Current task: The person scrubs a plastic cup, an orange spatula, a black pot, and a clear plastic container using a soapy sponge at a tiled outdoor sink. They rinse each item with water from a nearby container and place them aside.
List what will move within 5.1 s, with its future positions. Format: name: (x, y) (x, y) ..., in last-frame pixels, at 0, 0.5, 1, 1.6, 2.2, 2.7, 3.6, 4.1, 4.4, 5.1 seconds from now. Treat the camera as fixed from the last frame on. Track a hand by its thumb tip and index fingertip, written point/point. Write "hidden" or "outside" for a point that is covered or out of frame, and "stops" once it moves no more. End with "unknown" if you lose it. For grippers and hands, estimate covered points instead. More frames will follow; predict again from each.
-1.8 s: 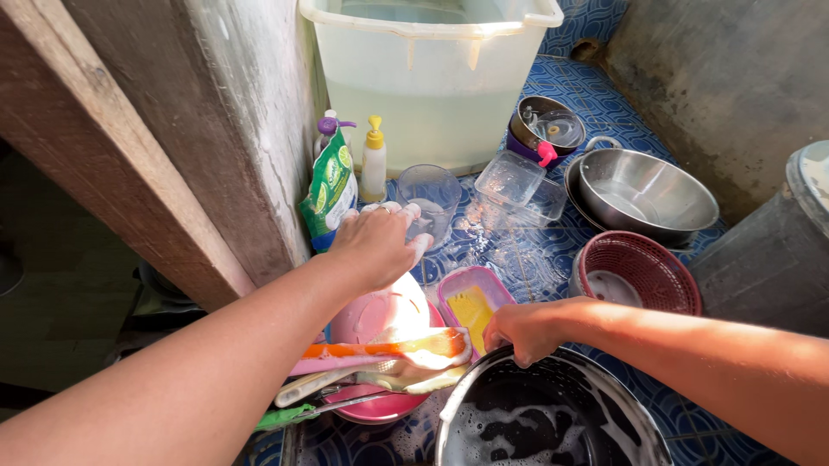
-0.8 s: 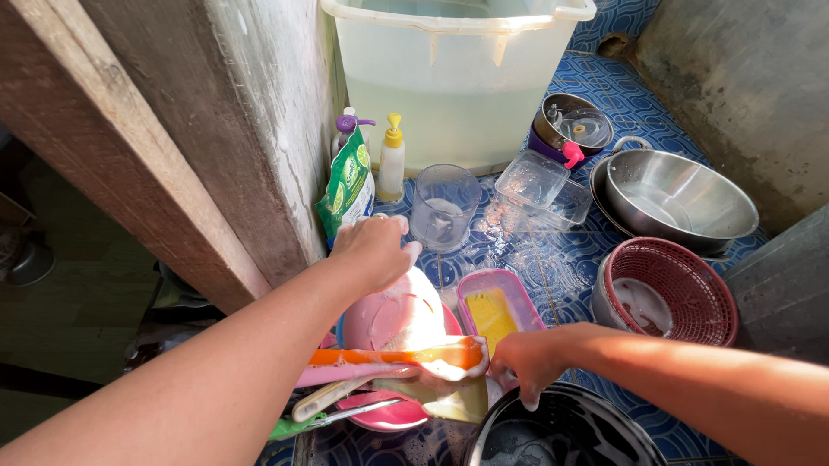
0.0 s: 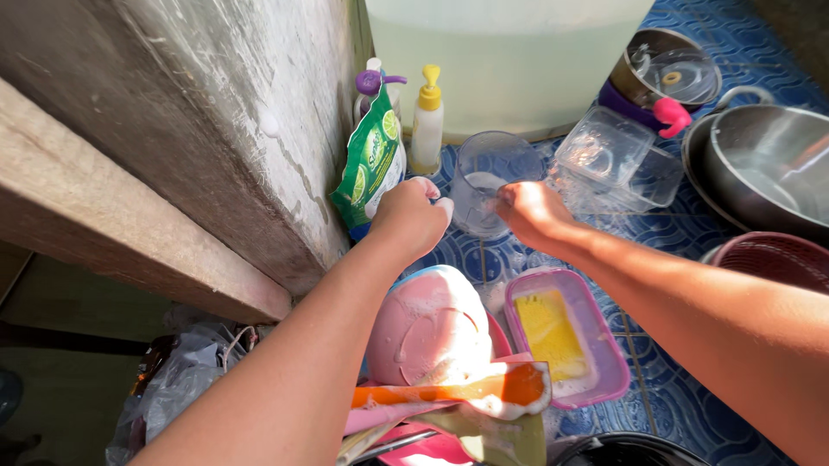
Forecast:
clear plastic cup: (494, 181) (489, 162) (513, 137) (476, 124) (478, 136) (489, 145) (513, 136) (590, 106) outside (669, 88)
yellow sponge: (549, 335) (549, 335) (549, 335) (549, 335) (533, 326) (548, 351) (768, 191) outside outside (806, 229)
left hand: (447, 206)/(434, 199) (460, 192)/(448, 186) (517, 152)/(456, 132) (449, 130)/(392, 139) (450, 143)/(392, 125) (456, 151)/(403, 128) (482, 136)/(399, 111) (573, 112)/(435, 31) (541, 75)/outside (642, 79)/outside
right hand: (490, 204)/(507, 212) (536, 141)/(524, 172) (571, 118)/(551, 154) (563, 185)/(561, 177) (532, 345)/(521, 316) (544, 351)/(522, 307) (756, 155)/(729, 102) (713, 220)/(682, 149) (782, 169)/(827, 108) (700, 186)/(690, 144)

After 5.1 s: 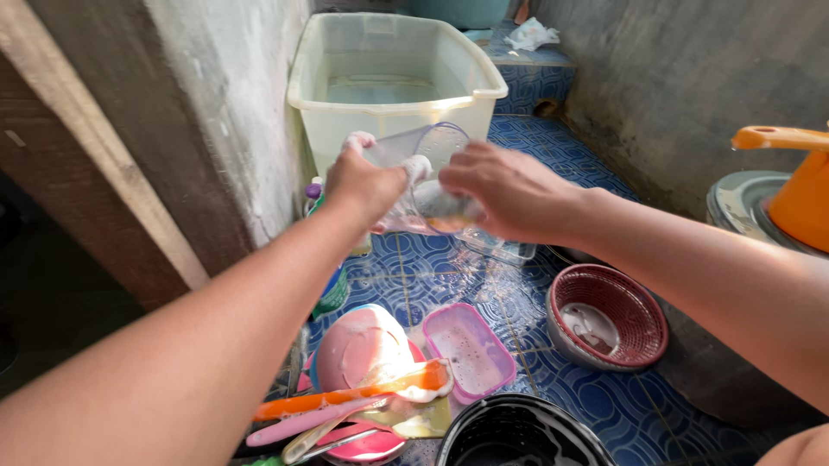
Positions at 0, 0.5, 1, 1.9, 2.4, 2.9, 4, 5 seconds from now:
clear plastic cup: (421, 175) (404, 184) (401, 193) (398, 219) (415, 220) (415, 212) (407, 206) (425, 232)
yellow sponge: (446, 210) (410, 248) hidden hidden hidden hidden hidden hidden
left hand: (426, 173)/(370, 143) (411, 191)/(345, 147) (399, 203)/(346, 155) (382, 220)/(343, 179) (399, 227)/(358, 188) (401, 227)/(358, 187) (391, 226)/(347, 183) (418, 245)/(375, 191)
right hand: (467, 216)/(453, 197) (391, 211)/(378, 217) (403, 234)/(411, 245) (409, 313)/(384, 272) (435, 295)/(412, 274) (407, 287)/(402, 266) (446, 276)/(416, 269) (455, 300)/(425, 290)

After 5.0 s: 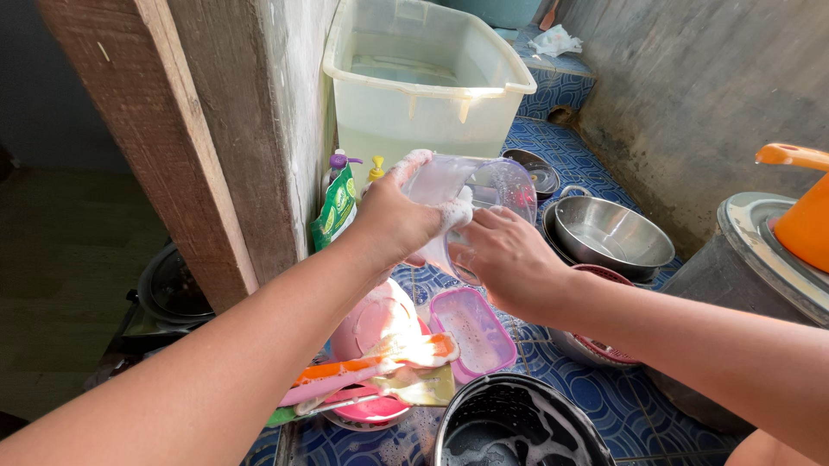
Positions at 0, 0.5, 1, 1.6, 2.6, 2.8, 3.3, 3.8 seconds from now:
clear plastic cup: (471, 202) (474, 185) (469, 196) (480, 198) (473, 168) (475, 182) (450, 201) (444, 200)
yellow sponge: hidden hidden hidden hidden (483, 241) (481, 258) (482, 262) (478, 256)
left hand: (468, 212)/(425, 158) (462, 208)/(416, 156) (459, 207)/(420, 157) (473, 209)/(437, 151) (470, 198)/(406, 155) (459, 197)/(416, 146) (445, 203)/(414, 144) (437, 201)/(414, 137)
right hand: (486, 274)/(460, 260) (482, 264)/(453, 249) (475, 273)/(449, 258) (489, 277)/(462, 260) (471, 253)/(460, 234) (467, 264)/(446, 238) (501, 279)/(447, 252) (498, 255)/(450, 245)

